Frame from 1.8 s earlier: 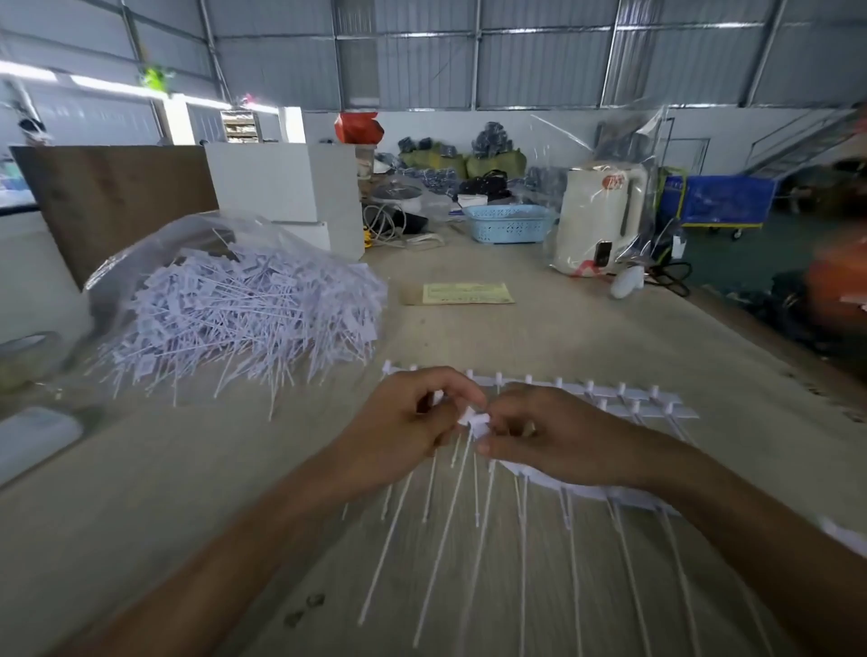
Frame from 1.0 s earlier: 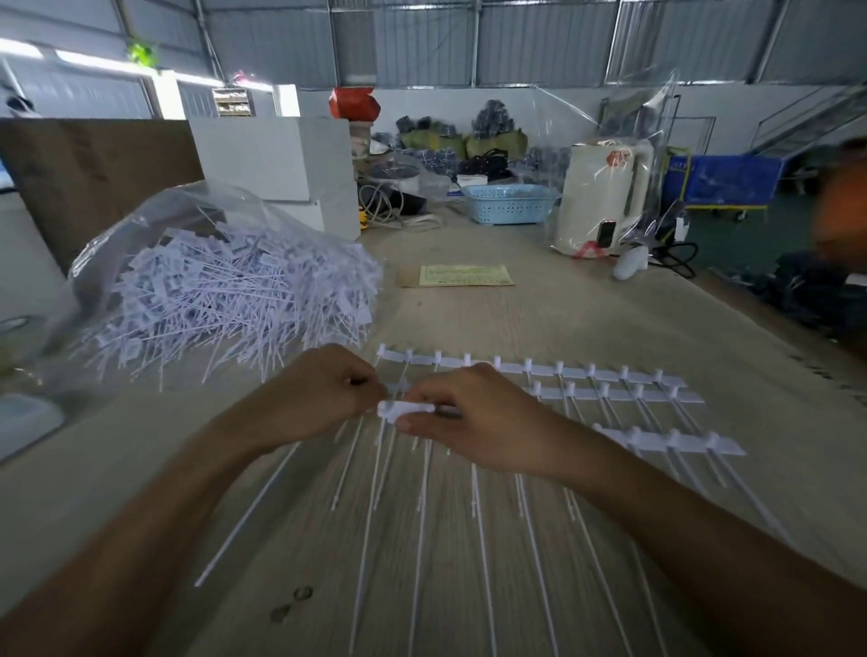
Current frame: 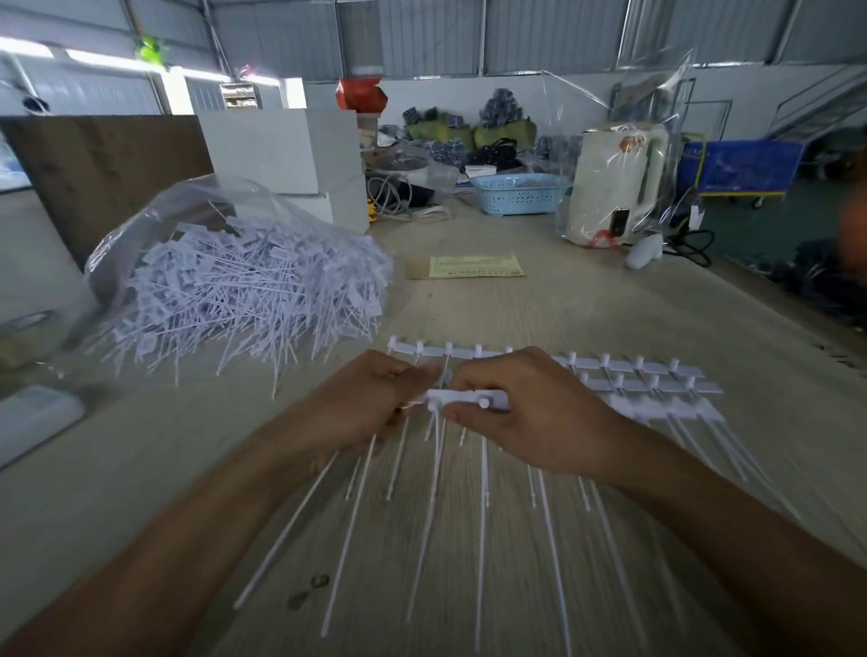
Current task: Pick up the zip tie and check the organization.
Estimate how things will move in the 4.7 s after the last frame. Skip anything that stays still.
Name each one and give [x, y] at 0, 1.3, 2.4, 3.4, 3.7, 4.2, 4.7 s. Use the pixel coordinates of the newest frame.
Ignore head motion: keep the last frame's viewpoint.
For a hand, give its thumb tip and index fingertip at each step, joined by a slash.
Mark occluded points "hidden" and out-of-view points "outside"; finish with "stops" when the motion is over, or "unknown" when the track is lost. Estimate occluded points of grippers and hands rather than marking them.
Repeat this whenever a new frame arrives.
white zip tie strip: [485, 406] [471, 415] [463, 432] [487, 424] [482, 427] [494, 440] [470, 438]
left hand: [440, 366]/[405, 409] [457, 378]/[436, 421] [484, 378]/[472, 420] [488, 411]/[444, 438] [486, 408]/[462, 443] [448, 427]/[424, 437] [472, 418]/[431, 452]
right hand: [450, 401]/[476, 420] [463, 422]/[491, 429] [458, 419]/[464, 374] [474, 439]/[483, 402] [471, 437]/[478, 395] [498, 427]/[544, 446] [485, 437]/[491, 398]

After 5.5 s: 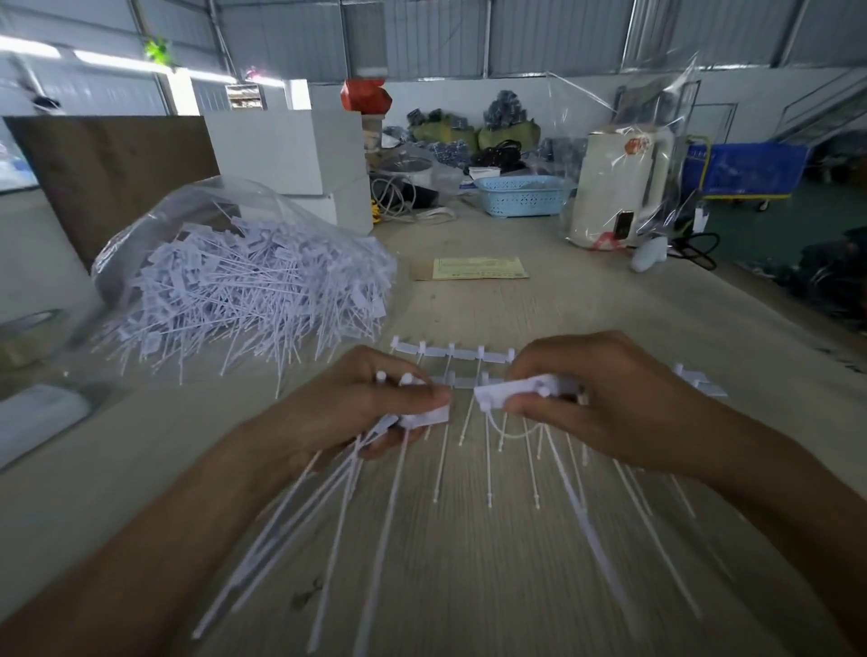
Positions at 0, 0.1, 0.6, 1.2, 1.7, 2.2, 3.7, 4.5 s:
white zip tie strip: [488, 404] [481, 408] [465, 446] [436, 485] [461, 440] [459, 424] [455, 416] [408, 393]
left hand: [451, 395]/[433, 424] [469, 391]/[474, 413] [476, 416]/[464, 442] [460, 461]/[446, 479] [496, 390]/[475, 433] [473, 402]/[467, 418] [468, 392]/[476, 413] [430, 348]/[436, 364]
right hand: [507, 388]/[517, 406] [500, 414]/[511, 420] [488, 442]/[483, 411] [552, 458]/[547, 473] [478, 430]/[497, 397] [503, 419]/[507, 434] [482, 403]/[493, 384] [574, 331]/[558, 335]

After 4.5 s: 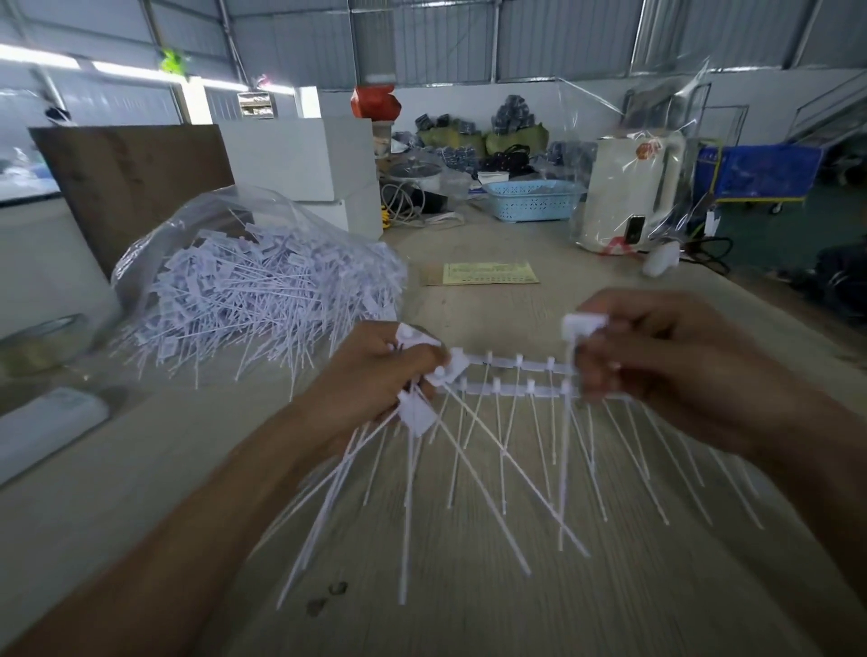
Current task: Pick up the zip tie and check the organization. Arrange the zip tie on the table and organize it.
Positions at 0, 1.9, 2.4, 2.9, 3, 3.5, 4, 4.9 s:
white zip tie strip: [423, 400] [232, 246] hidden hidden hidden hidden hidden hidden
white zip tie strip: [542, 366] [542, 366] [542, 366] [542, 366] [542, 366] [519, 369] [519, 290] [517, 363]
left hand: [444, 354]/[450, 370] [241, 217]/[241, 221] [236, 264]/[252, 273] [431, 379]/[431, 373] [426, 379]/[427, 379] [426, 363]/[424, 365] [400, 278]/[422, 256] [446, 358]/[444, 380]
right hand: [592, 339]/[574, 343] [256, 247]/[261, 236] [295, 310]/[302, 324] [502, 381]/[498, 382] [514, 381]/[508, 383] [508, 377]/[502, 350] [508, 293]/[500, 284] [736, 259]/[713, 251]

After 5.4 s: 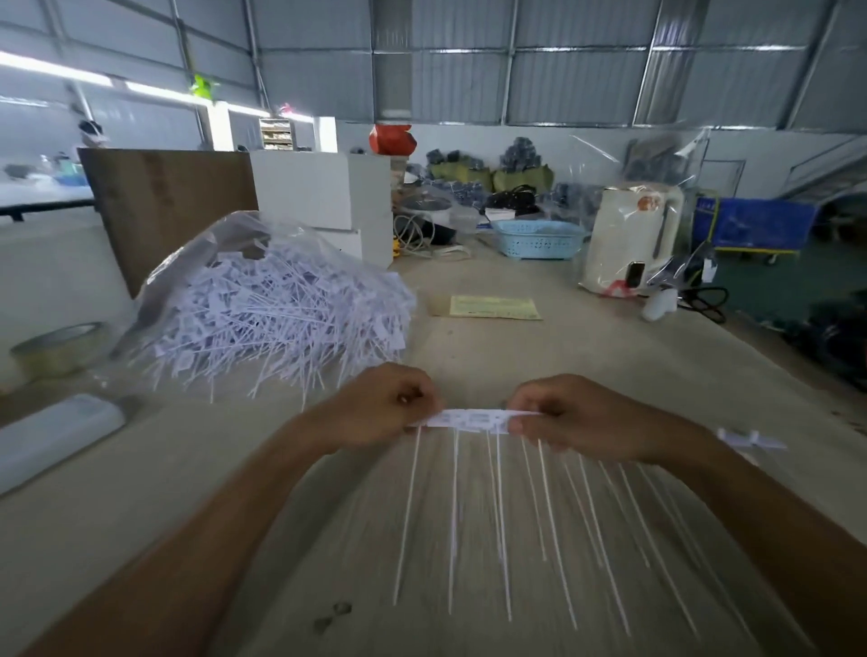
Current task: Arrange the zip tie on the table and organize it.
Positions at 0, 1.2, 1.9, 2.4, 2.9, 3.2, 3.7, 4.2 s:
white zip tie strip: [494, 423] [505, 476] [517, 467] [514, 473] [512, 462] [512, 426] [527, 452] [515, 424]
left hand: [435, 402]/[433, 415] [437, 425]/[461, 421] [487, 404]/[464, 452] [476, 446]/[443, 480] [475, 399]/[474, 392] [493, 406]/[477, 373] [495, 421]/[500, 422] [469, 384]/[469, 429]
right hand: [508, 418]/[520, 433] [484, 470]/[480, 484] [487, 447]/[484, 455] [497, 482]/[486, 485] [480, 449]/[480, 431] [491, 416]/[492, 406] [509, 432]/[520, 457] [495, 424]/[506, 428]

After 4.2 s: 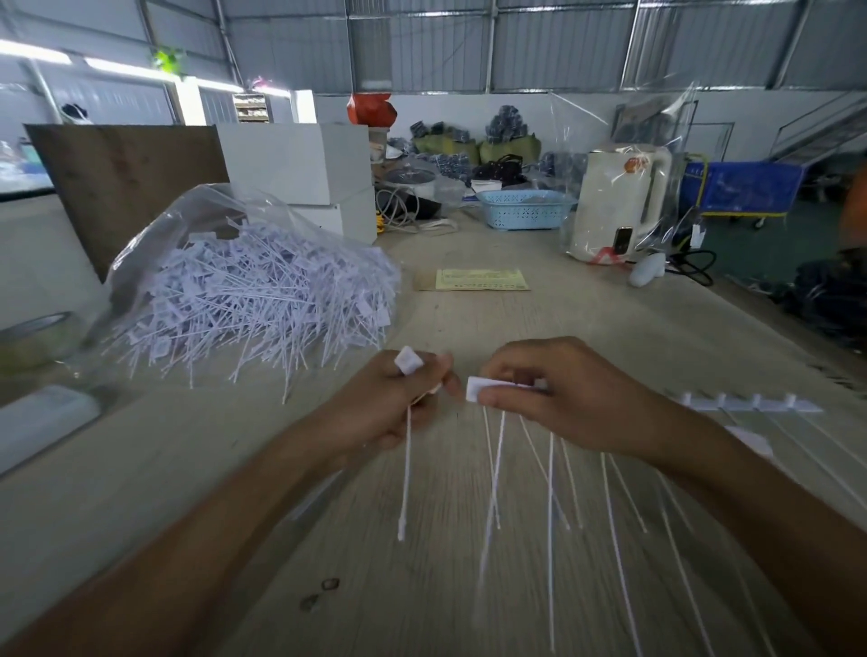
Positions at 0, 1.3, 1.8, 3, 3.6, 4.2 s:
white zip tie strip: [501, 393] [495, 438] [501, 393] [501, 384] [499, 385] [497, 394]
left hand: [452, 354]/[453, 399] [477, 420]/[433, 449] [498, 364]/[500, 408] [506, 372]/[501, 411] [483, 359]/[476, 392] [513, 349]/[513, 401]
right hand: [479, 393]/[491, 397] [481, 436]/[481, 442] [494, 396]/[507, 380] [492, 394]/[498, 366] [503, 387]/[533, 406] [490, 401]/[501, 370]

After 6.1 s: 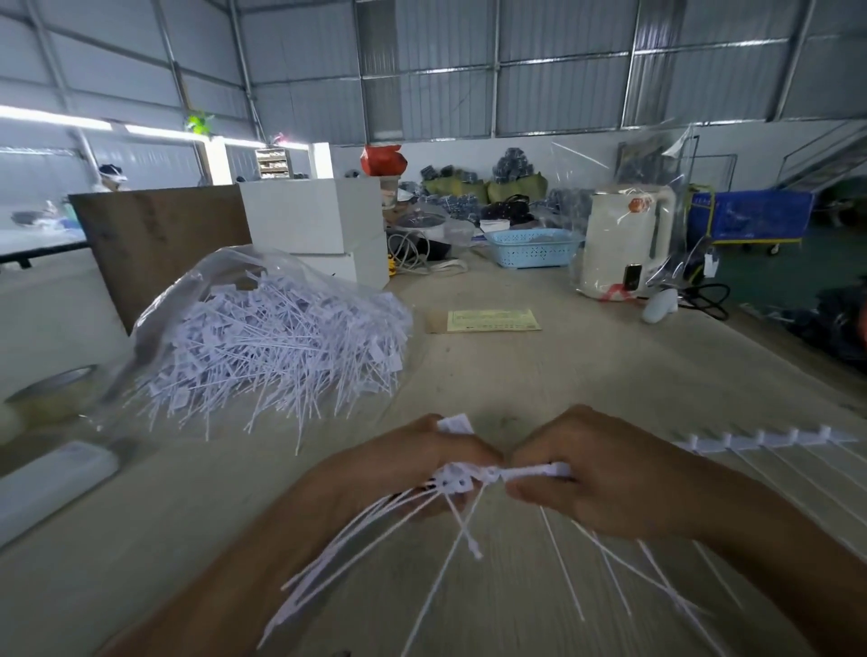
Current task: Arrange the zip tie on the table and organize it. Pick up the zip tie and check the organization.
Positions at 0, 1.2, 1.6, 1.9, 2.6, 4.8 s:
white zip tie strip: [481, 477] [463, 458] [475, 432] [466, 440] [465, 428] hidden
white zip tie strip: [704, 444] [704, 444] [704, 444] [704, 444] [704, 444] [621, 452]
left hand: [488, 460]/[488, 462] [458, 449]/[456, 456] [485, 368]/[478, 435] [482, 415]/[474, 440] [467, 375]/[488, 397] [293, 327]/[306, 316]
right hand: [510, 481]/[568, 502] [504, 433]/[511, 453] [503, 421]/[513, 455] [498, 426]/[497, 453] [473, 402]/[464, 385] [531, 449]/[539, 452]

